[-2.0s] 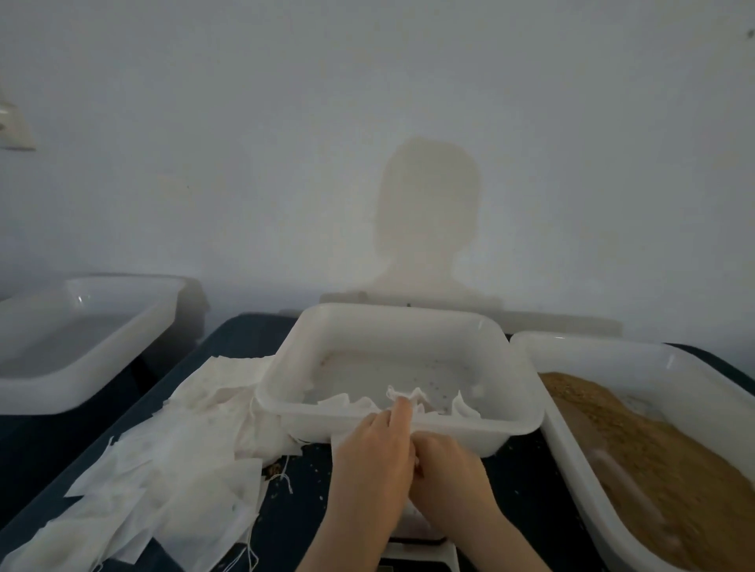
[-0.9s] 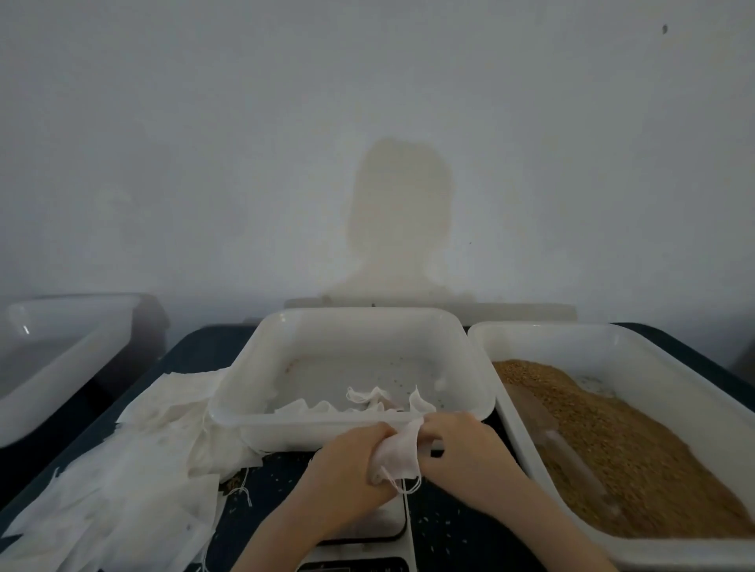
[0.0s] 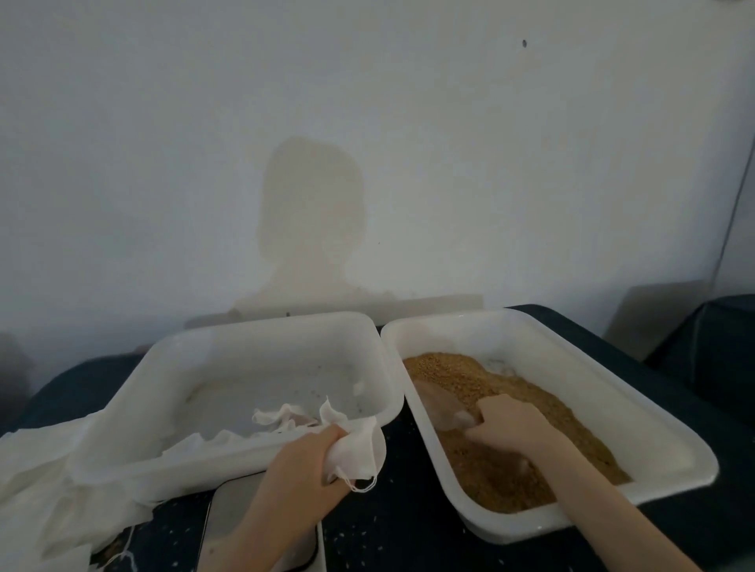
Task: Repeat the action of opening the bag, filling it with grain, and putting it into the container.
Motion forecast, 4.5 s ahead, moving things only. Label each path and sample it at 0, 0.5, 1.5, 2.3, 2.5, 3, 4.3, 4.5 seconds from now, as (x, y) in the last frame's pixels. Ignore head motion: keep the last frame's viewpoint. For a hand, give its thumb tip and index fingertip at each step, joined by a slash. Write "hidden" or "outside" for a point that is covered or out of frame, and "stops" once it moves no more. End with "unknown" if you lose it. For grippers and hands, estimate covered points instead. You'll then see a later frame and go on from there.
clear plastic scoop: (458, 415) (447, 389) (382, 407) (368, 444) (359, 443) (305, 426) (416, 365) (457, 375)
white drawstring filter bag: (356, 451) (357, 466) (276, 454) (288, 471) (280, 472) (263, 476) (258, 484) (256, 488)
left hand: (360, 471)/(361, 448) (362, 487)/(353, 474) (294, 477)/(277, 465) (316, 490)/(298, 428) (308, 482)/(294, 435) (301, 481)/(281, 466) (291, 455)/(300, 455) (289, 448)/(293, 454)
right hand: (464, 426)/(487, 432) (453, 383)/(471, 400) (435, 408)/(418, 391) (420, 430)/(399, 416) (409, 424)/(389, 410) (334, 387)/(327, 368) (457, 379)/(451, 386) (481, 383)/(492, 398)

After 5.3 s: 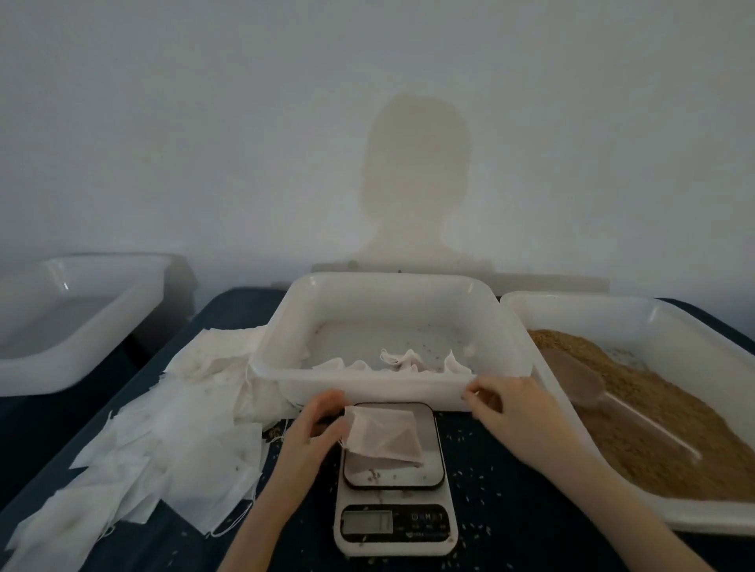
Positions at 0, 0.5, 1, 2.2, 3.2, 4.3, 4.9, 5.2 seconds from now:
clear plastic scoop: (597, 395) (597, 395) (597, 395) (592, 387) (588, 357) (512, 348) (504, 386) (477, 379)
white drawstring filter bag: (383, 434) (383, 434) (356, 427) (465, 387) (456, 389) (403, 384) (418, 398) (414, 398)
left hand: (353, 416)/(348, 394) (312, 418)/(328, 421) (320, 420)/(329, 422) (469, 410)/(476, 396) (458, 410)/(471, 387) (419, 401)/(415, 385) (437, 414)/(418, 384) (440, 416)/(415, 367)
right hand: (463, 393)/(462, 400) (372, 406)/(388, 423) (359, 398)/(372, 410) (610, 411)/(624, 417) (604, 351)/(623, 373) (557, 361)/(540, 363) (559, 385)/(580, 392) (519, 382)/(490, 365)

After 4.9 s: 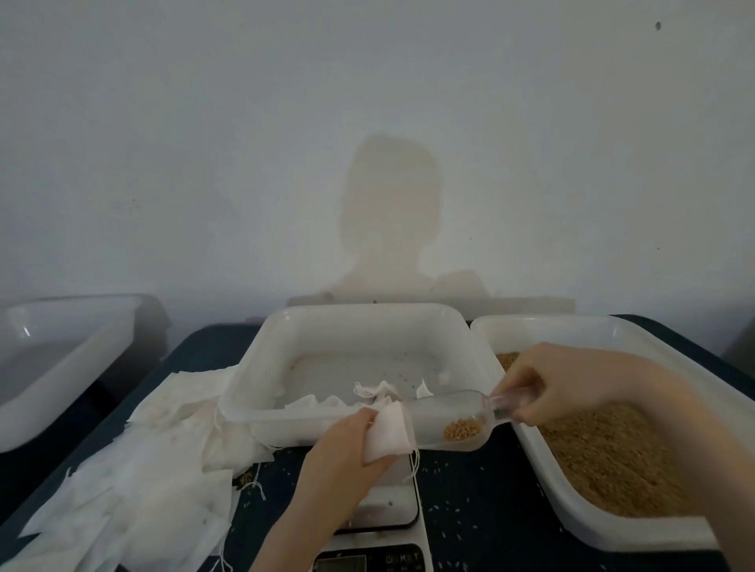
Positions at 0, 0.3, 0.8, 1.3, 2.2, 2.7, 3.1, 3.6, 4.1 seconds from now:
clear plastic scoop: (466, 416) (443, 410) (398, 367) (459, 363) (539, 404) (552, 433) stops
white drawstring filter bag: (389, 432) (386, 432) (384, 414) (383, 421) (367, 457) (364, 471) stops
left hand: (407, 448)/(388, 418) (411, 449)/(385, 400) (415, 421)/(384, 408) (383, 415)/(390, 409) (373, 466)/(364, 428) (275, 445)/(298, 452) (288, 452)/(308, 461) (289, 451)/(307, 461) (294, 454)/(310, 464)
right hand: (519, 412)/(536, 417) (482, 410)/(456, 395) (422, 322)/(412, 351) (506, 355)/(499, 354) (554, 401)/(565, 421) (437, 468)/(449, 490) (438, 464)/(442, 486) (437, 468)/(438, 485) (379, 470)/(374, 442)

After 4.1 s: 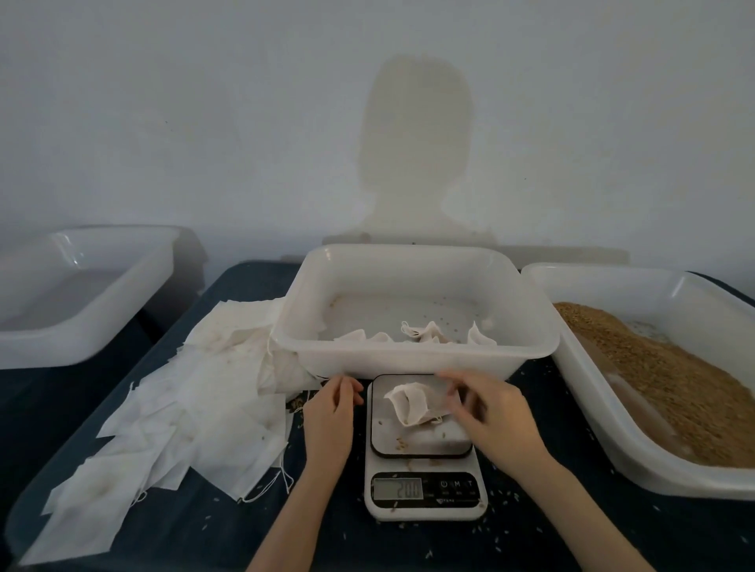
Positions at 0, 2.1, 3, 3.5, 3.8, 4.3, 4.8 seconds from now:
white drawstring filter bag: (239, 443) (231, 428) (331, 387) (357, 377) (357, 397) (381, 362) (431, 377)
left hand: (346, 383)/(362, 393) (295, 403)/(297, 392) (333, 362)/(338, 355) (356, 367)/(358, 361) (356, 366)/(350, 369) (365, 346)/(371, 351) (422, 362)/(421, 365)
right hand: (438, 402)/(432, 376) (374, 390)/(354, 396) (342, 376)/(330, 372) (352, 360)/(344, 370) (342, 356)/(341, 372) (392, 348)/(396, 362) (433, 357)/(420, 367)

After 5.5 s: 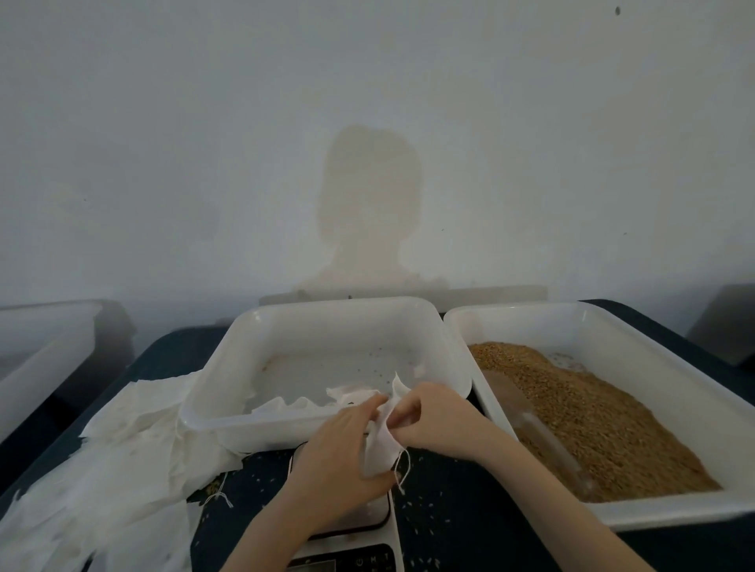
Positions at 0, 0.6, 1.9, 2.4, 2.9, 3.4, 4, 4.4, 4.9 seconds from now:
clear plastic scoop: (527, 420) (527, 420) (523, 350) (500, 333) (423, 381) (405, 403) (376, 400) (365, 382) (375, 383)
white drawstring filter bag: (382, 439) (428, 419) (417, 423) (391, 414) (328, 409) (330, 423) (332, 431) (346, 426) (350, 425)
left hand: (403, 470)/(389, 388) (435, 441)/(427, 420) (419, 442)/(421, 435) (395, 435)/(399, 427) (335, 423)/(328, 409) (350, 433)/(339, 401) (357, 448)/(333, 420) (372, 440)/(342, 434) (371, 433)/(341, 431)
right hand: (391, 431)/(388, 449) (501, 384)/(492, 388) (544, 360)/(561, 378) (531, 348)/(527, 346) (478, 376)/(456, 366) (450, 390)/(426, 388) (410, 371)/(404, 357) (364, 333)/(356, 313) (380, 333)/(373, 308)

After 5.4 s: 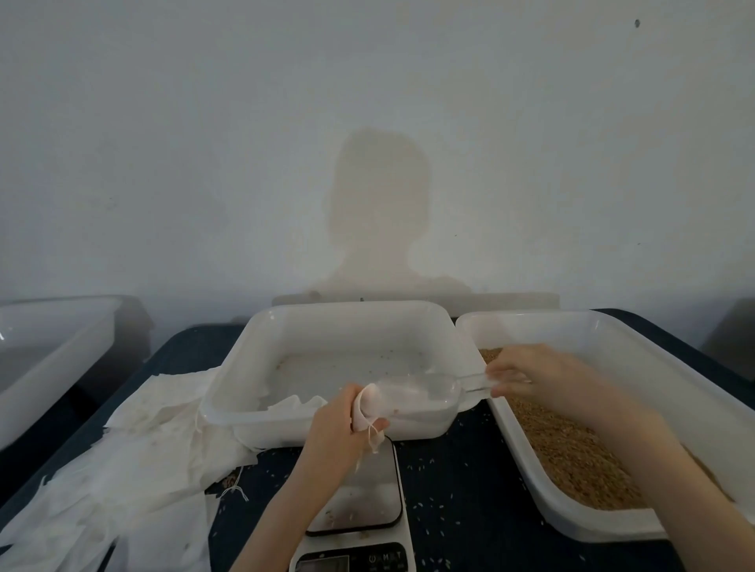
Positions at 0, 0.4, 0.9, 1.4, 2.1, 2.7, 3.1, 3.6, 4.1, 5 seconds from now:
clear plastic scoop: (439, 393) (505, 362) (538, 413) (526, 407) (524, 414) stops
white drawstring filter bag: (369, 419) (376, 429) (364, 459) (352, 459) (350, 457) (350, 457) (323, 461) (316, 457) (337, 390) (326, 399)
left hand: (386, 413)/(373, 401) (389, 420)/(386, 414) (349, 461)/(365, 443) (328, 464)/(329, 431) (271, 456)/(285, 460) (274, 458)/(287, 464) (276, 459)/(288, 469) (282, 459)/(293, 470) (282, 458)/(293, 468) (204, 541)/(206, 540)
right hand: (482, 389)/(481, 378) (545, 390)/(551, 396) (541, 415)/(583, 431) (543, 409)/(558, 428) (427, 447)/(436, 474) (388, 449)/(385, 451) (312, 446)/(310, 428) (316, 437)/(329, 447) (343, 377)/(335, 386) (252, 454)/(232, 471)

